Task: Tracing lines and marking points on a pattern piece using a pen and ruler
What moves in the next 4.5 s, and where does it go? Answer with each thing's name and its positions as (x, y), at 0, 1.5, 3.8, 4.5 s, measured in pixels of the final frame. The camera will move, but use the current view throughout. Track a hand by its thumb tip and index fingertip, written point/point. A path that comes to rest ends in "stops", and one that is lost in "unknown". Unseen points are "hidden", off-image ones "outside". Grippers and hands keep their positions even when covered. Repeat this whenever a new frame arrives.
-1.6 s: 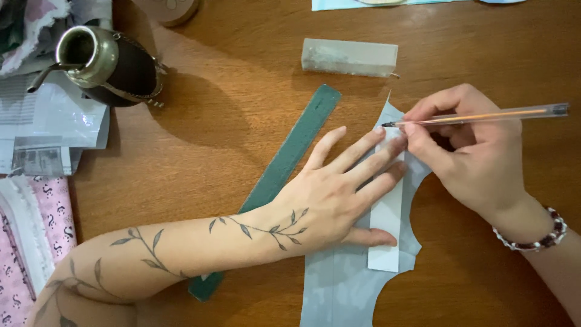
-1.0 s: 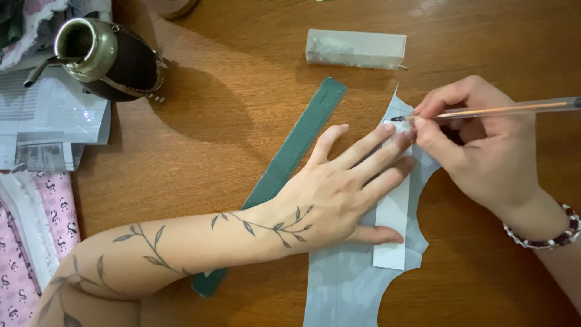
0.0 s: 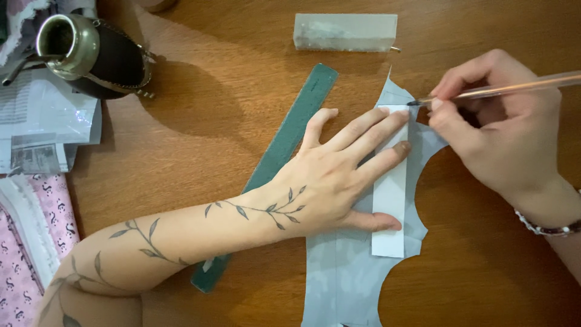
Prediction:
clear orange ballpoint pen: (504, 90) (499, 93) (535, 236) (487, 274)
left hand: (403, 225)/(402, 147) (404, 227)/(401, 148) (399, 246)/(396, 145) (397, 249)/(395, 151)
right hand: (435, 97)/(444, 96) (439, 102)/(448, 102) (509, 237)/(496, 246) (425, 254)/(433, 262)

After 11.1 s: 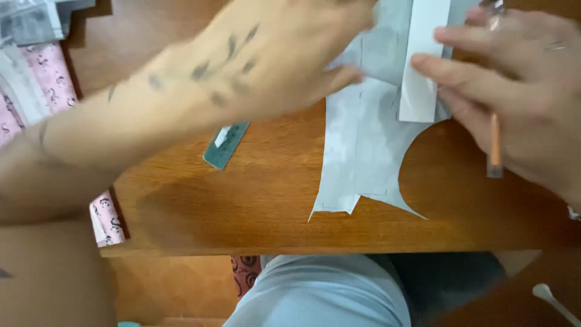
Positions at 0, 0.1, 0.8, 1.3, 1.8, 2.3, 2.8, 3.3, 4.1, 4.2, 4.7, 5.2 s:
clear orange ballpoint pen: (495, 95) (487, 85) (315, 230) (271, 222) (360, 273) (441, 218) (520, 165) (494, 190) (472, 218) (469, 230) (443, 240) (466, 81)
white paper strip: (426, 45) (424, 41) (529, 58) stops
teal plastic ruler: (234, 132) (234, 132) (276, 111) (284, 107) (360, 140) (381, 135) (384, 125) (383, 122) (380, 120) (380, 119) (381, 118) (379, 128)
left hand: (358, 75)/(345, 37) (316, 82)/(328, 41) (279, 133)/(292, 91) (289, 115)/(290, 61) (352, 144)/(368, 56) (388, 164)/(394, 63) (388, 164)/(395, 64) (385, 178)/(392, 63) stops
right hand: (434, 74)/(419, 57) (430, 91)/(419, 71) (302, 265)/(272, 241) (259, 249)/(238, 228) (330, 300)/(309, 281) (511, 308)/(458, 216) (513, 163)/(530, 156) (441, 182)/(462, 176) (402, 186)/(409, 192) (400, 191)/(406, 193) (399, 195)/(399, 195) (407, 84)/(412, 82)

